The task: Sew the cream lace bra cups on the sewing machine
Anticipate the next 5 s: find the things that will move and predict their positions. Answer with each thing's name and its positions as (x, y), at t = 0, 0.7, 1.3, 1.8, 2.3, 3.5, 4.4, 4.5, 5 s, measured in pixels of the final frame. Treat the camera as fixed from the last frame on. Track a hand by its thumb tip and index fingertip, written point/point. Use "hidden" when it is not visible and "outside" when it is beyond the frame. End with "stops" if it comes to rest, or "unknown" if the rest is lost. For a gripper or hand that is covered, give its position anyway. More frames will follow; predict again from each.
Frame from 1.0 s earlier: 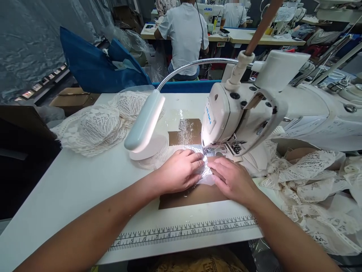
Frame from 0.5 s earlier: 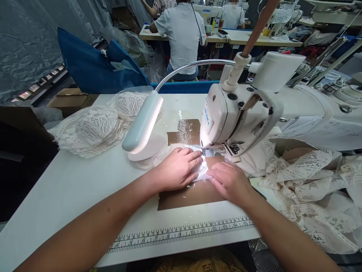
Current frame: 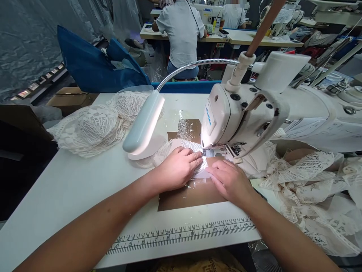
cream lace bra cup: (181, 156) (177, 148) (191, 194) (191, 197) (192, 214) (190, 223) (193, 217) (194, 216) (194, 224)
small black thread snips: (261, 196) (261, 196) (245, 190) (248, 191) (225, 194) (199, 183) (211, 190) (212, 191) (205, 191)
left hand: (194, 169)/(203, 162) (194, 159)/(196, 147) (197, 233)/(211, 221) (188, 181)/(190, 164) (196, 193)/(197, 189) (195, 196)/(196, 199) (186, 197)/(188, 173) (193, 196)/(193, 184) (198, 194)/(192, 198)
right hand: (215, 173)/(207, 172) (210, 170)/(203, 161) (258, 202)/(248, 191) (255, 197)/(247, 189) (224, 191)/(210, 179) (198, 187)/(194, 175) (206, 191)/(205, 192) (205, 191)/(205, 193) (201, 191)/(197, 186)

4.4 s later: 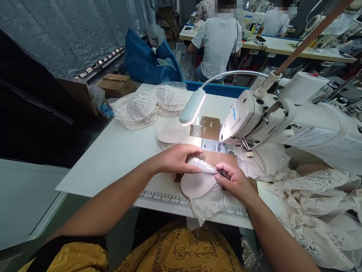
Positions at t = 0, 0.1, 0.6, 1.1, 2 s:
small black thread snips: (221, 172) (222, 172) (217, 170) (213, 163) (228, 167)
left hand: (201, 171)/(204, 156) (206, 172)/(206, 166) (211, 172)/(204, 175) (213, 173)/(208, 177) (200, 168)/(201, 164)
right hand: (216, 174)/(214, 175) (215, 174)/(214, 176) (213, 171)/(209, 169) (210, 168)/(207, 162) (219, 168)/(218, 162)

